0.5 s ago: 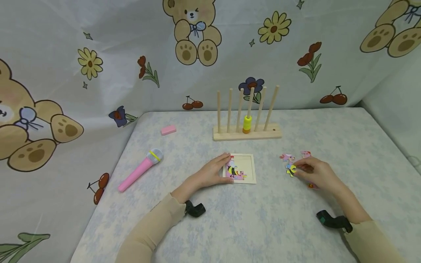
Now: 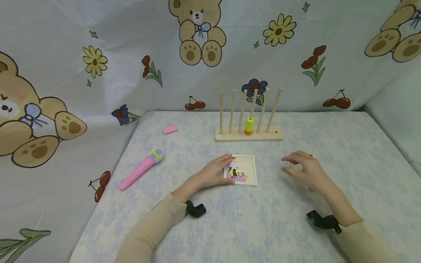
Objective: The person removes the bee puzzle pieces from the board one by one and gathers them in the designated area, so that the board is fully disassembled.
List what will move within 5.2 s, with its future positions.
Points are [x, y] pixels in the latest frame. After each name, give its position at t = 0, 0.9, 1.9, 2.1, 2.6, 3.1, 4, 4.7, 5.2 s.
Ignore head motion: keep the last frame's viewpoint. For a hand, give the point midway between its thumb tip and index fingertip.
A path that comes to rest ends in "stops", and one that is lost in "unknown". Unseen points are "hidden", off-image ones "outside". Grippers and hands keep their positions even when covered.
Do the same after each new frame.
pink edge puzzle piece: [241, 178] [239, 177] [239, 177] [239, 177] [239, 178] [240, 177] [241, 178] [262, 172] [296, 183]
right hand: [286, 166] [243, 177] [243, 178] [243, 178] [243, 178] [244, 178] [243, 179] [268, 175] [301, 185]

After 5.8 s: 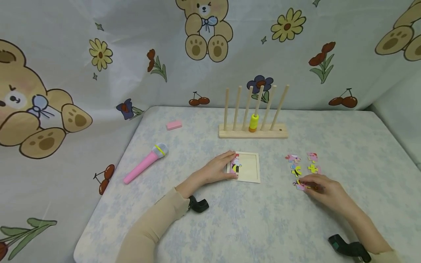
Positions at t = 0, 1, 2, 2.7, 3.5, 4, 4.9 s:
right hand: [306, 188] [243, 156] stops

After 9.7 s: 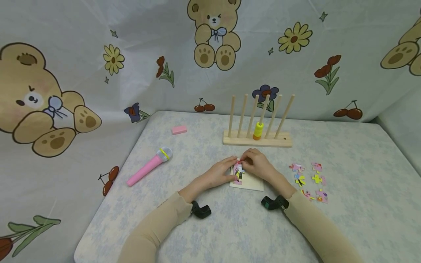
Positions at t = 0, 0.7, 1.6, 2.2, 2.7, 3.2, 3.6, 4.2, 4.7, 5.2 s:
pink corner puzzle piece: [238, 164] [239, 163] [239, 163] [239, 162] [240, 162] [240, 162] [239, 162] [240, 159] [278, 155] [283, 164]
right hand: [245, 162] [245, 162] [246, 161] [246, 161] [244, 161] [245, 161] [246, 161] [247, 158] [285, 152] [290, 162]

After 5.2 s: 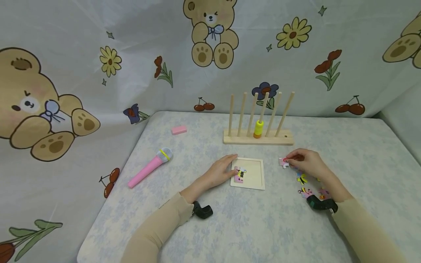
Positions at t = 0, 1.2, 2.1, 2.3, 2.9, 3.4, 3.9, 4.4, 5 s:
bee face puzzle piece: [240, 172] [239, 171] [240, 171] [240, 171] [239, 170] [239, 170] [239, 170] [242, 168] [287, 178]
right hand: [291, 160] [248, 170] [245, 171] [246, 171] [248, 170] [244, 171] [243, 167] [246, 168] [292, 178]

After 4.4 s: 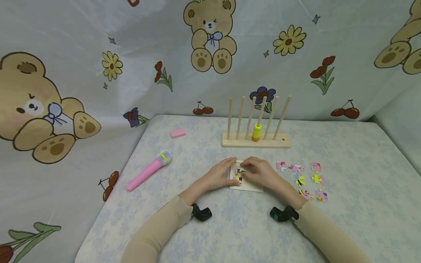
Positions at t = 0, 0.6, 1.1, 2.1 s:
bee face puzzle piece: [240, 171] [285, 180] stops
right hand: [245, 170] [289, 180] [268, 178] [241, 179]

